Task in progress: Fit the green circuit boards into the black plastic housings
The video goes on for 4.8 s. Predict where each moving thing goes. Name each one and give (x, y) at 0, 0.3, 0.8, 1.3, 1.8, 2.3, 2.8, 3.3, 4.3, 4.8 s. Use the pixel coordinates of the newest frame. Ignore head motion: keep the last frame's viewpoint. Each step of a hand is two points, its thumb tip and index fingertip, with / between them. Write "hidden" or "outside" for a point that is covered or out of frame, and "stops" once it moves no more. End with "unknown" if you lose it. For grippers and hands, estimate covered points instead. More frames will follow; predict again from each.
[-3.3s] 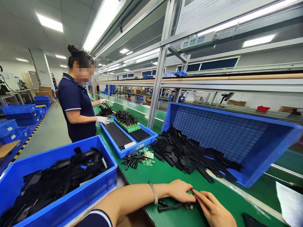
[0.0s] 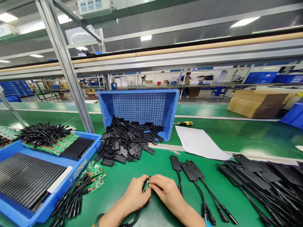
cabled green circuit board in black housing: (147, 185) (146, 185) (151, 180) (152, 183) (152, 182) (153, 181) (153, 186) (138, 170) (140, 171) (147, 179)
black plastic housing cover: hidden hidden hidden hidden hidden hidden hidden hidden (148, 160) (149, 178)
left hand: (150, 187)/(154, 187) (150, 187)/(154, 184) (158, 186)/(152, 175) (158, 188)/(152, 176) (158, 188)/(153, 175) (155, 183)/(153, 169) (152, 186)/(155, 170) (142, 168)/(142, 167) (149, 179)/(143, 164) (157, 197)/(154, 178)
right hand: (150, 182)/(148, 186) (150, 181)/(147, 184) (152, 175)/(151, 177) (153, 177)/(152, 179) (154, 175)/(153, 178) (155, 176)/(153, 174) (158, 180)/(155, 179) (161, 172)/(165, 161) (153, 160)/(149, 154) (152, 170)/(153, 170)

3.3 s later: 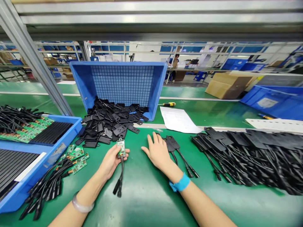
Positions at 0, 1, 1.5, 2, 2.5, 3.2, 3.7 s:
cabled green circuit board in black housing: (121, 148) (123, 148) (129, 155) (130, 155) (125, 149) (123, 152) (126, 155)
black plastic housing cover: hidden (131, 138) (131, 154) (130, 155) (125, 148) (123, 151) (126, 154)
assembled black housing with cables: (155, 140) (155, 140) (155, 140) (155, 140) (152, 139) (129, 152) (132, 156)
left hand: (125, 146)/(125, 145) (130, 155)/(126, 143) (138, 168)/(136, 153) (138, 163)/(137, 152) (129, 150)/(129, 146) (119, 158)/(127, 140) (123, 164)/(134, 149)
right hand: (143, 148)/(148, 138) (135, 138)/(132, 133) (134, 146)/(136, 146) (133, 146)/(132, 149) (148, 143)/(147, 135) (128, 160)/(127, 149) (168, 143)/(167, 135)

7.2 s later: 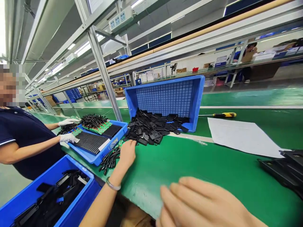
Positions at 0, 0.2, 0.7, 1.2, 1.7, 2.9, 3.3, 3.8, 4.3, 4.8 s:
green circuit board with black cables: hidden hidden (135, 138) (169, 143) (161, 148) (159, 149) (158, 149) (157, 148) (163, 158) (164, 162)
black plastic housing base: hidden hidden hidden (151, 138) (157, 146) (158, 149) (157, 149) (157, 149) (163, 159) (164, 163)
left hand: (132, 148)/(135, 142) (115, 146)/(116, 147) (132, 149)/(135, 145) (149, 142)/(151, 142) (161, 151)/(162, 144) (160, 145)/(159, 145) (158, 145)/(157, 145) (158, 144)/(157, 143) (168, 160)/(170, 160) (167, 163)/(170, 164)
right hand: (165, 209)/(158, 200) (153, 158)/(151, 160) (150, 164)/(148, 157) (170, 148)/(169, 143) (168, 152)/(164, 149) (164, 154)/(169, 163) (163, 153)/(166, 161) (160, 154)/(165, 163) (166, 155)/(163, 155) (166, 156)/(165, 159)

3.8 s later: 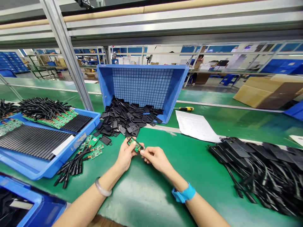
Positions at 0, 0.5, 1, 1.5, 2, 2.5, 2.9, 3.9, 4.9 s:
green circuit board with black cables: (135, 145) (141, 154) (141, 158) (139, 149) (137, 146) (137, 143) (143, 148) (144, 151) (177, 145)
black plastic housing base: (135, 146) (141, 156) (141, 160) (139, 150) (137, 147) (137, 144) (143, 149) (144, 152) (177, 145)
black plastic housing cover: hidden hidden hidden hidden (132, 127) (146, 142) (147, 149) (145, 151) (177, 145)
left hand: (137, 141)/(135, 139) (146, 157)/(148, 156) (144, 160)/(147, 160) (148, 155)/(144, 146) (146, 148)/(141, 144) (146, 150)/(143, 144) (151, 162)/(150, 149) (154, 162)/(151, 152) (143, 156)/(144, 139)
right hand: (139, 152)/(142, 160) (144, 151)/(141, 152) (144, 153)/(142, 155) (176, 132)/(175, 134) (126, 131)/(134, 123) (147, 151)/(149, 134) (151, 146)/(152, 141) (150, 146)/(151, 143) (174, 150)/(173, 143)

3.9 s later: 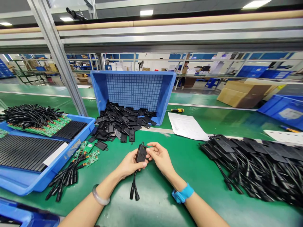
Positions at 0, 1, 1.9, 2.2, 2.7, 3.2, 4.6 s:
green circuit board with black cables: (141, 154) (172, 146) (187, 146) stops
black plastic housing base: (141, 155) (172, 146) (187, 146) stops
black plastic housing cover: (141, 154) (172, 146) (187, 145) stops
green circuit board with black cables: hidden hidden (83, 139) (139, 157) (142, 146) (141, 149) (139, 157)
black plastic housing base: (101, 146) (101, 146) (101, 146) (110, 147) (133, 150) (139, 150) (141, 156)
left hand: (150, 164)/(148, 154) (140, 159)/(140, 142) (80, 157)/(82, 157) (101, 153)/(107, 150) (139, 142)/(137, 143) (144, 152)/(141, 142) (142, 152)/(141, 150)
right hand: (146, 149)/(147, 146) (169, 151)/(167, 144) (133, 171)/(128, 168) (142, 157)/(136, 160) (152, 152)/(143, 145) (151, 154)/(142, 147) unknown

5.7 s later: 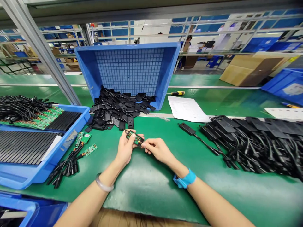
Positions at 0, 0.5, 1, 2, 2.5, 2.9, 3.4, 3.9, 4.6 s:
green circuit board with black cables: (135, 139) (137, 141) (141, 146) (141, 145) (140, 143) (138, 142) (141, 142) (139, 141) (130, 132)
black plastic housing base: (134, 139) (137, 142) (140, 147) (140, 146) (140, 144) (138, 143) (141, 142) (139, 142) (130, 133)
pile of black plastic housing parts: (117, 109) (117, 109) (117, 109) (117, 109) (117, 109) (117, 109) (118, 110) (112, 116) (113, 116)
left hand: (137, 134)/(134, 133) (143, 137)/(142, 137) (147, 146)/(147, 148) (146, 147)/(146, 149) (147, 145)/(145, 146) (146, 138)/(143, 139) (145, 138)/(144, 139) (146, 139)/(144, 140) (139, 135)/(133, 131)
right hand: (141, 144)/(143, 150) (141, 143)/(143, 147) (145, 142)/(143, 143) (144, 143)/(142, 145) (145, 140)/(145, 143) (165, 115)/(163, 117) (135, 101)/(141, 96) (118, 115)/(122, 110) (137, 117)/(137, 117)

